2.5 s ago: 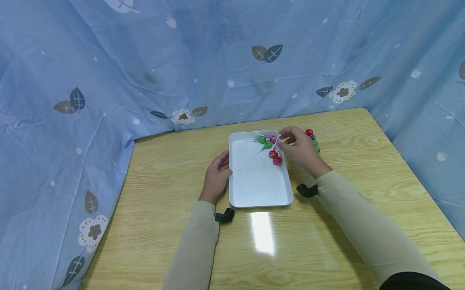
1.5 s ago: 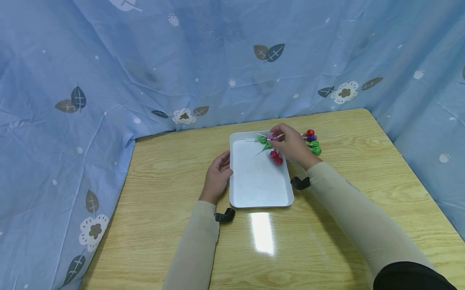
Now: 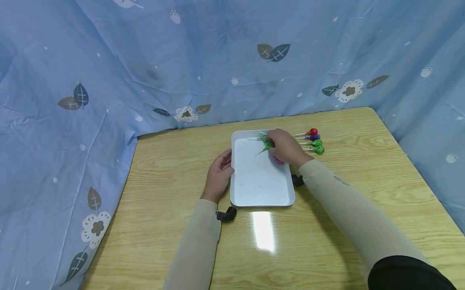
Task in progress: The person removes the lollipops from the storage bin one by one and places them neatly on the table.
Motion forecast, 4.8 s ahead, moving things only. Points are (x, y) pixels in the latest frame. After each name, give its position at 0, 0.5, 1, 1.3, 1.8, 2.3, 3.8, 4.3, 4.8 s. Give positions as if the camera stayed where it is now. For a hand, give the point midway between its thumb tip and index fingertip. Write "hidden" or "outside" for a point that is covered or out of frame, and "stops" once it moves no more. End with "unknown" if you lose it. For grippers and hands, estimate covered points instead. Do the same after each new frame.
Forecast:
green lollipop: (267, 146) (266, 147) (266, 141) (267, 140) (273, 135) (279, 136) (286, 138) (292, 143) (297, 146)
right hand: (269, 146) (266, 146) (267, 142) (268, 141) (274, 136) (279, 137) (286, 138) (293, 143) (300, 147)

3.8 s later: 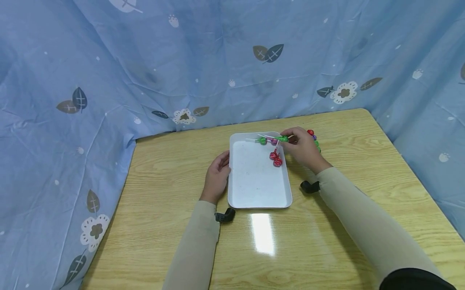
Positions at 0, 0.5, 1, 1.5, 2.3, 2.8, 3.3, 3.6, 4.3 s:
green lollipop: (283, 139) (289, 144) (294, 147) (301, 151) (309, 153) (315, 155) stops
right hand: (283, 139) (290, 144) (297, 147) (303, 152) (313, 155) (318, 157) stops

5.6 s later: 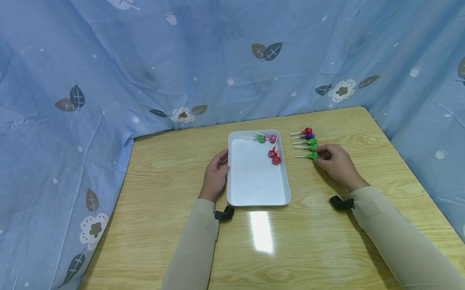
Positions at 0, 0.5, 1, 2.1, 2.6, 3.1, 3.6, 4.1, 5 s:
right hand: (318, 156) (319, 156) (320, 155) (318, 144) (310, 145) (303, 145) (294, 147) (286, 147) (269, 139)

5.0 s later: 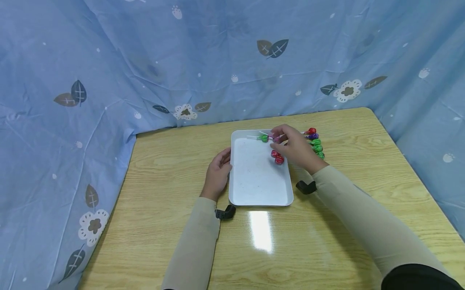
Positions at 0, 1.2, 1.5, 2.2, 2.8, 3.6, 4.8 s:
green lollipop: (263, 138) (263, 138) (262, 137) (258, 143) (256, 145) (264, 137) (288, 141)
right hand: (273, 139) (261, 134) (261, 135) (260, 143) (256, 147) (264, 139) (289, 141)

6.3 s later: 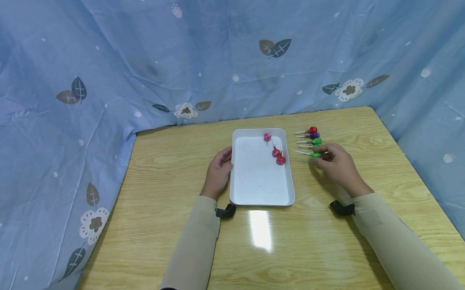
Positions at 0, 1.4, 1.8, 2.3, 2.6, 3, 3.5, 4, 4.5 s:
green lollipop: (315, 155) (319, 162) stops
right hand: (315, 155) (323, 162) (324, 163) (324, 163) (325, 163) (329, 159) (326, 153) (315, 149) (298, 147)

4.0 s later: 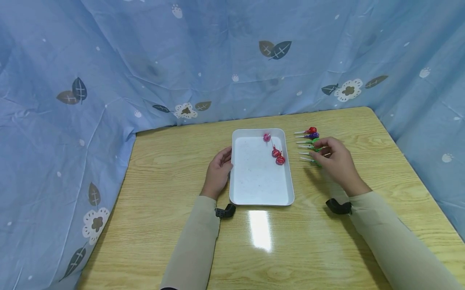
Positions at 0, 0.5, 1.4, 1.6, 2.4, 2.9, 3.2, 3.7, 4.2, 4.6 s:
right hand: (315, 149) (298, 147) (275, 141) (271, 137) (266, 135) (263, 139) (260, 142) (259, 143) (259, 141) (262, 138)

